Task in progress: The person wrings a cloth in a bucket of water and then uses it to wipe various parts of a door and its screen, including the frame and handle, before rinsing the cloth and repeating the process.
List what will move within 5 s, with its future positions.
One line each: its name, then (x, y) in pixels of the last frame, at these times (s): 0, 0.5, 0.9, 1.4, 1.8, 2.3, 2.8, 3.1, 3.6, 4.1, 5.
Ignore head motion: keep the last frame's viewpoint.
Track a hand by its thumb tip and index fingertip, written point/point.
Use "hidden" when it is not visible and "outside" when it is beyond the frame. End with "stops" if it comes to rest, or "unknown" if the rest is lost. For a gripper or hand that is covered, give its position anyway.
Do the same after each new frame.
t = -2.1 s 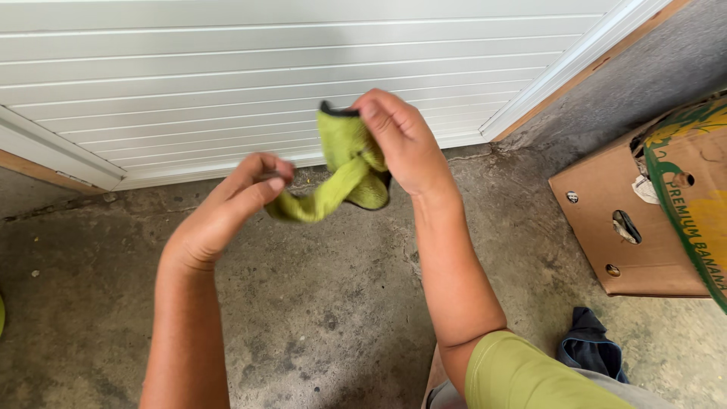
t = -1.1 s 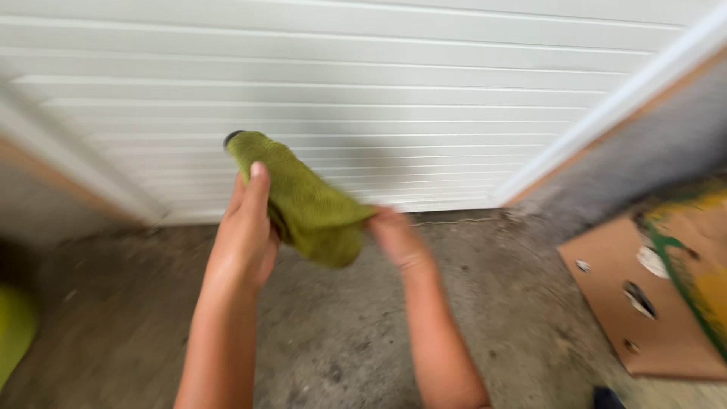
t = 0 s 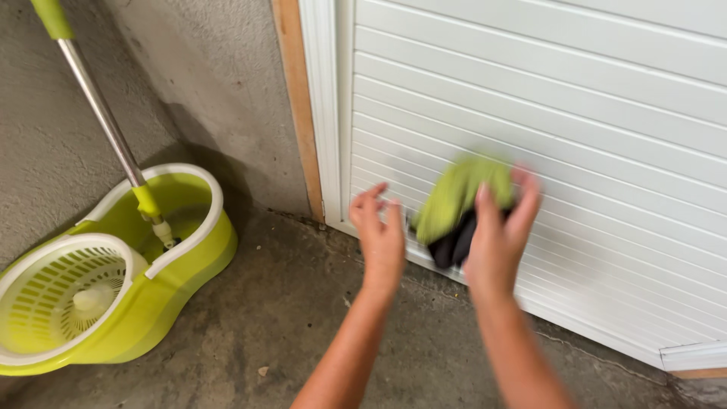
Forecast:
green and black cleaning cloth: (460, 207) (377, 134) (378, 215) (398, 235) (398, 231) (369, 235) (359, 234) (364, 237) (369, 241) (478, 311) (601, 368)
left hand: (397, 199)/(387, 181) (321, 205)/(321, 193) (312, 228)/(315, 217) (323, 233)/(325, 223) (334, 237)/(335, 227) (352, 258)/(352, 250) (350, 254)/(351, 247) (351, 257)/(351, 249) (361, 257)/(361, 249) (455, 299)/(460, 295) (552, 377)/(559, 374)
right hand: (484, 191)/(514, 168) (382, 122)/(377, 107) (372, 235)/(359, 217) (389, 250)/(375, 237) (382, 244)/(368, 230) (366, 247)/(356, 222) (357, 254)/(358, 220) (358, 253)/(363, 226) (361, 252)/(363, 227) (485, 315)/(478, 288) (637, 393)/(646, 361)

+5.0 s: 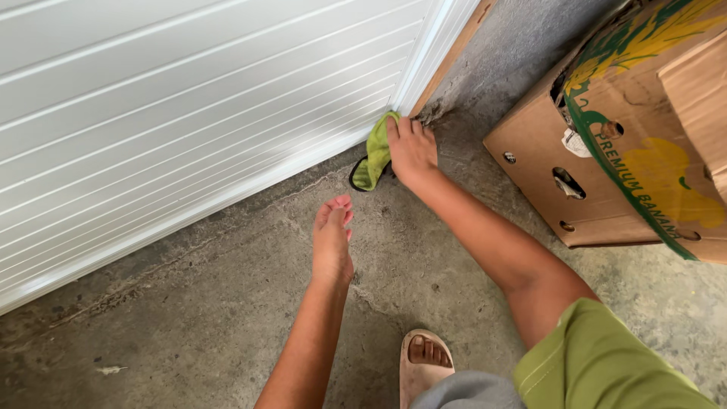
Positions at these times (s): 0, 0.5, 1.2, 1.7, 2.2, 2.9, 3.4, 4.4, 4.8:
green and black cleaning cloth: (376, 152) (372, 173) (247, 254) (295, 270) (308, 271) (310, 223) (399, 137) (121, 264) (20, 302)
left hand: (344, 209)/(348, 199) (324, 216)/(311, 200) (207, 255)/(224, 234) (267, 255)/(281, 232) (273, 247)/(287, 252) (344, 258)/(317, 227) (347, 257)/(342, 236) (3, 377)/outside outside
right hand: (405, 148)/(395, 117) (383, 169)/(373, 149) (309, 197)/(300, 207) (289, 229)/(274, 253) (309, 237)/(291, 252) (315, 208)/(298, 216) (411, 126)/(396, 122) (125, 246)/(109, 253) (28, 284)/(10, 297)

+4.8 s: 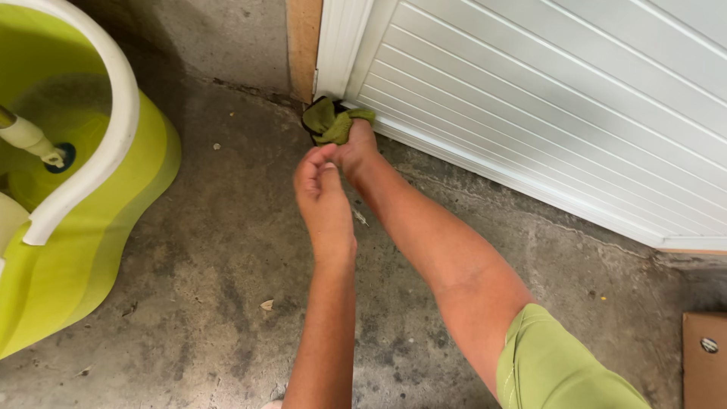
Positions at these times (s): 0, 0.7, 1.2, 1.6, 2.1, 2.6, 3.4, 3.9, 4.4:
green and black cleaning cloth: (333, 120) (506, 201) (635, 261) (634, 230) (669, 222) (565, 239) (575, 251) outside hidden
left hand: (331, 168)/(335, 152) (439, 161)/(452, 152) (599, 225)/(573, 205) (655, 216)/(651, 198) (642, 208)/(614, 170) (583, 202)/(561, 193) (587, 230)/(572, 189) outside outside
right hand: (348, 115)/(333, 112) (547, 195)/(508, 167) (670, 258)/(635, 219) (689, 232)/(641, 203) (720, 230)/(723, 208) (641, 197)/(649, 171) (634, 224)/(576, 209) outside unknown

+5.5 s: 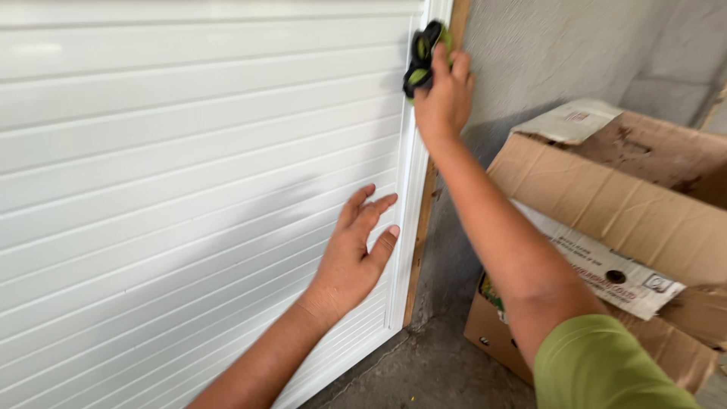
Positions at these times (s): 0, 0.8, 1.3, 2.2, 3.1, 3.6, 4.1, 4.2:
green and black cleaning cloth: (426, 59) (383, 34) outside outside outside outside hidden hidden
left hand: (396, 232)/(394, 198) (359, 188)/(359, 161) (284, 182)/(286, 154) outside outside outside unknown
right hand: (424, 98)/(438, 52) (384, 63)/(386, 20) (353, 39)/outside outside unknown

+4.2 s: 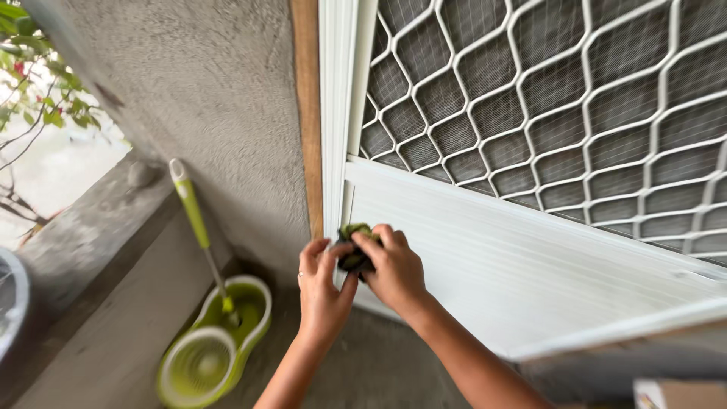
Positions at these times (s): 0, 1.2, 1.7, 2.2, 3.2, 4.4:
green and black cleaning cloth: (356, 249) (344, 192) (335, 135) outside (52, 348) outside
left hand: (353, 273)/(344, 249) (327, 204)/(329, 193) (291, 146)/(298, 134) (257, 23)/(266, 9) outside outside
right hand: (367, 267)/(358, 236) (345, 198)/(355, 183) (335, 130)/(348, 130) outside (108, 300)/(83, 321) outside

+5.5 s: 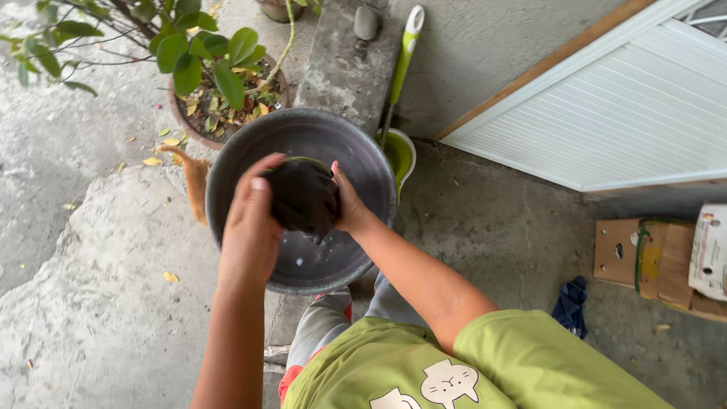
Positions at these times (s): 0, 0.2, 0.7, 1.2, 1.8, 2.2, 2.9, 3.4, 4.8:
green and black cleaning cloth: (301, 198) (299, 200) (318, 187) (316, 180) (331, 198) (313, 185) (316, 206) (309, 183) hidden
left hand: (261, 179)/(280, 161) (263, 179)/(275, 171) (310, 171)/(322, 179) (303, 206)/(304, 188) (328, 208)/(330, 196) (277, 181)/(280, 169) (311, 184)/(304, 165) (292, 151)/(303, 168) (325, 193)/(320, 194)
right hand: (337, 163)/(305, 176) (320, 173)/(308, 175) (311, 175)/(320, 178) (339, 211)/(322, 183) (330, 216)/(332, 181) (316, 199)/(323, 172) (332, 173)/(309, 179) (278, 220)/(286, 214) (273, 247)/(267, 232)

